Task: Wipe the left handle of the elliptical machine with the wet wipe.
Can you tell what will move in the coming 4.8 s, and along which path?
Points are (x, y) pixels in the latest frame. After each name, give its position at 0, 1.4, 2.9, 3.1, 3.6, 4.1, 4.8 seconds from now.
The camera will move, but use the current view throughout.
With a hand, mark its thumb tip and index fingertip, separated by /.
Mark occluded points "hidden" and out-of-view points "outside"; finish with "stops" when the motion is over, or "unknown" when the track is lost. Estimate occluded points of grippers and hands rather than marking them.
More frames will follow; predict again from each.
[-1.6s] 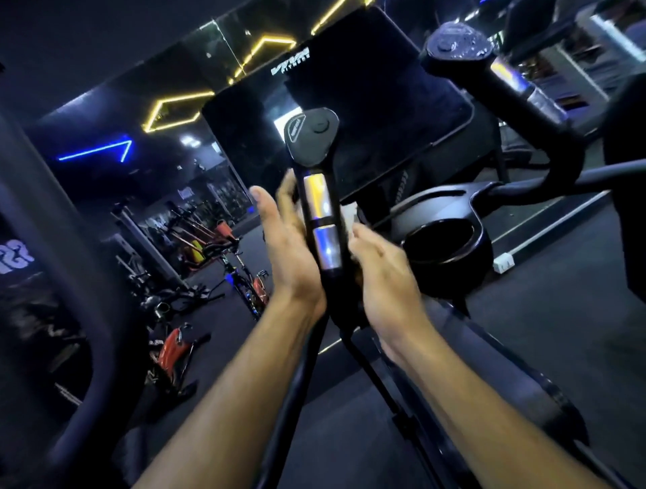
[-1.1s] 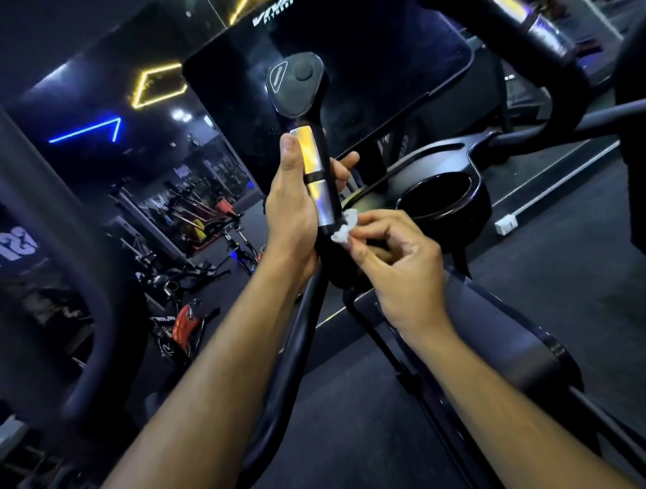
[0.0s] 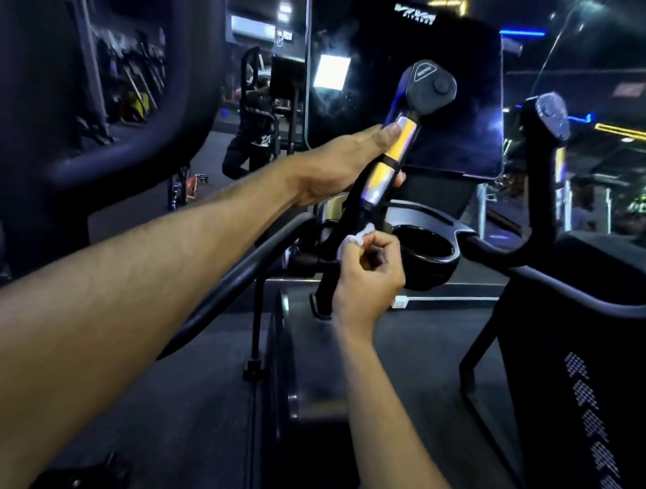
white wet wipe: (358, 238) (330, 212) (355, 237) (337, 252) (317, 228) (358, 244) (341, 218)
left hand: (394, 126)/(405, 132) (391, 134)/(399, 153) (387, 135)/(397, 162) (386, 135)/(394, 153) (387, 136)/(397, 153) (390, 141)/(393, 166) (311, 185)/(336, 198)
right hand: (354, 239)/(360, 241) (335, 241)/(335, 232) (356, 239)/(346, 222) (349, 251)/(336, 241) (332, 253)/(320, 223) (354, 254)/(344, 231) (376, 223)/(340, 196)

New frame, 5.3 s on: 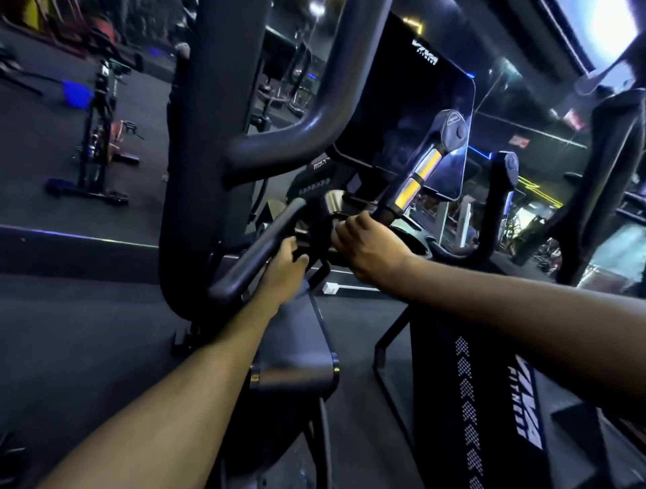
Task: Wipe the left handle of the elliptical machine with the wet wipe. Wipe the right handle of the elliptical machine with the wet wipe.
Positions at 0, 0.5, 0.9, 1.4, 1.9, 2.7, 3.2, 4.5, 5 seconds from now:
white wet wipe: hidden hidden hidden hidden hidden hidden hidden (418, 272) (510, 240)
left hand: (301, 260)/(297, 243) (296, 249)/(290, 221) (296, 253)/(284, 224) (298, 256)/(287, 214) (305, 259)/(289, 218) (305, 260)/(289, 218) (295, 254)/(290, 220) (419, 282)/(429, 270) (504, 231)/(507, 235)
right hand: (346, 251)/(341, 228) (324, 245)/(322, 223) (380, 228)/(369, 208) (319, 227)/(328, 207) (370, 232)/(359, 215) (325, 260)/(323, 242) (391, 218)/(373, 199) (433, 276)/(423, 262) (520, 251)/(529, 233)

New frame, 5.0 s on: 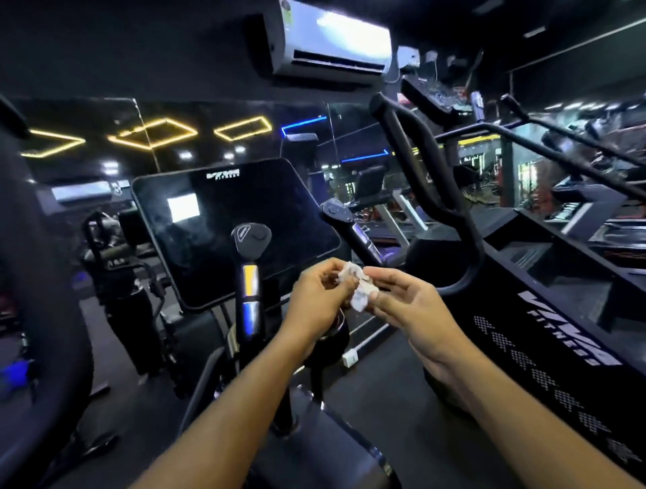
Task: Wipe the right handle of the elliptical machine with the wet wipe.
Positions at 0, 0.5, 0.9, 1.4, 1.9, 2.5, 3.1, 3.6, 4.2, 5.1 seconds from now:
white wet wipe: (358, 285) (354, 211) (325, 198) (329, 207) (320, 212) (317, 203) (324, 206) (323, 205) (322, 202) (344, 208)
left hand: (353, 278)/(358, 279) (316, 227)/(316, 193) (321, 224)/(325, 210) (321, 223)/(324, 211) (315, 231)/(301, 234) (308, 225)/(304, 224) (303, 224)/(302, 222) (300, 222)/(301, 219) (302, 222)/(311, 211) (302, 220)/(309, 206)
right hand: (367, 294)/(363, 273) (355, 214)/(351, 211) (334, 209)/(326, 205) (342, 227)/(327, 221) (326, 210)/(316, 213) (323, 217)/(313, 214) (333, 193)/(332, 209) (347, 201)/(340, 221) (330, 195)/(334, 211) (344, 252)/(348, 245)

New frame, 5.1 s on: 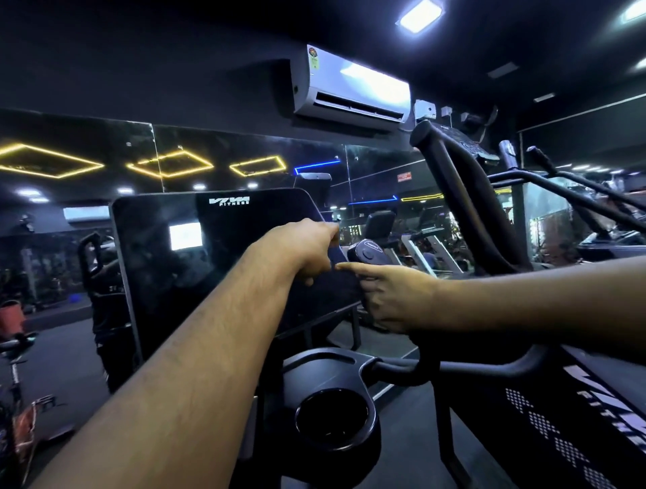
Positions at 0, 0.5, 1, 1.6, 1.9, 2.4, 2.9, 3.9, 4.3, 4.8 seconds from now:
white wet wipe: (383, 250) (400, 256) (410, 288) (400, 308) (395, 318) (426, 326) hidden hidden (399, 275) (370, 236)
left hand: (323, 262)/(334, 245) (348, 264)/(361, 233) (348, 270)/(363, 238) (341, 270)/(363, 234) (338, 271)/(361, 232) (339, 271)/(361, 230) (338, 272)/(361, 230) (334, 272)/(361, 231) (334, 268)/(360, 236) (372, 285)/(352, 233)
right hand: (376, 308)/(379, 298) (416, 266)/(400, 249) (385, 326)/(411, 285) (392, 239)/(380, 302) (392, 253)/(386, 306) (420, 328)/(411, 317) (384, 309)/(390, 253) (385, 220)/(353, 275) (410, 269)/(399, 300) (376, 240)/(375, 251)

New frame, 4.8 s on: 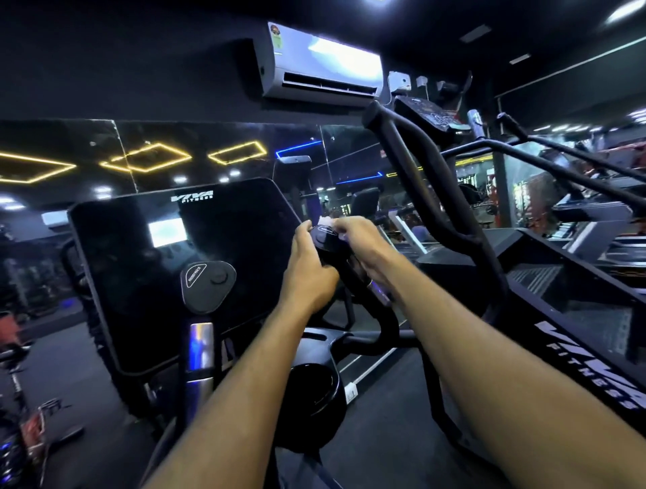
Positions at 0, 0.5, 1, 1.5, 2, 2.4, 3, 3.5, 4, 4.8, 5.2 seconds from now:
white wet wipe: (325, 222) (302, 232) (354, 261) (345, 260) (334, 259) (325, 257) hidden hidden (382, 324) hidden hidden
left hand: (329, 268)/(308, 220) (309, 330)/(289, 265) (339, 327)/(322, 259) (338, 325)/(330, 260) (341, 330)/(342, 287) (343, 330)/(332, 271) (341, 330)/(350, 308) (348, 336)/(362, 334) (354, 340)/(367, 324) (352, 355)/(371, 323) (366, 349)/(367, 320)
right hand: (332, 225)/(330, 236) (310, 227)/(304, 252) (361, 259)/(353, 278) (298, 231)/(312, 246) (322, 279)/(316, 277) (329, 257)/(313, 248) (340, 284)/(342, 272) (345, 290)/(349, 270) (396, 323)/(380, 311) (397, 305)/(379, 307) (378, 317)/(392, 297)

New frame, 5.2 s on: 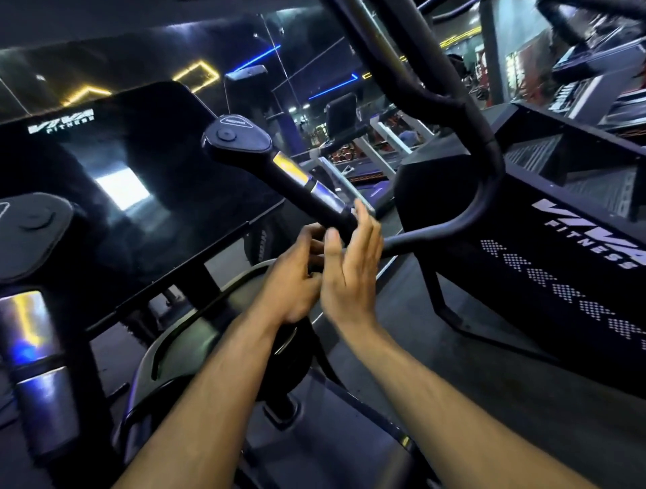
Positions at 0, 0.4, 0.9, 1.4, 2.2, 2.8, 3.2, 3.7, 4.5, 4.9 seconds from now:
white wet wipe: hidden hidden hidden (335, 244) (339, 260) (321, 259) (333, 242) (333, 243) (310, 269) hidden
left hand: (332, 270)/(329, 236) (325, 255)/(332, 237) (315, 279)/(327, 225) (303, 279)/(312, 223) (301, 276)/(306, 227) (300, 275)/(303, 226) (299, 275)/(301, 227) (301, 276)/(303, 227) (312, 269)/(307, 233) (306, 271)/(302, 226)
right hand: (335, 229)/(353, 200) (316, 217)/(343, 188) (352, 187)/(326, 211) (365, 204)/(327, 223) (373, 215)/(340, 252) (372, 235)/(324, 257) (366, 180)/(331, 207) (374, 213)/(339, 230) (338, 258)/(308, 250) (359, 280)/(327, 260)

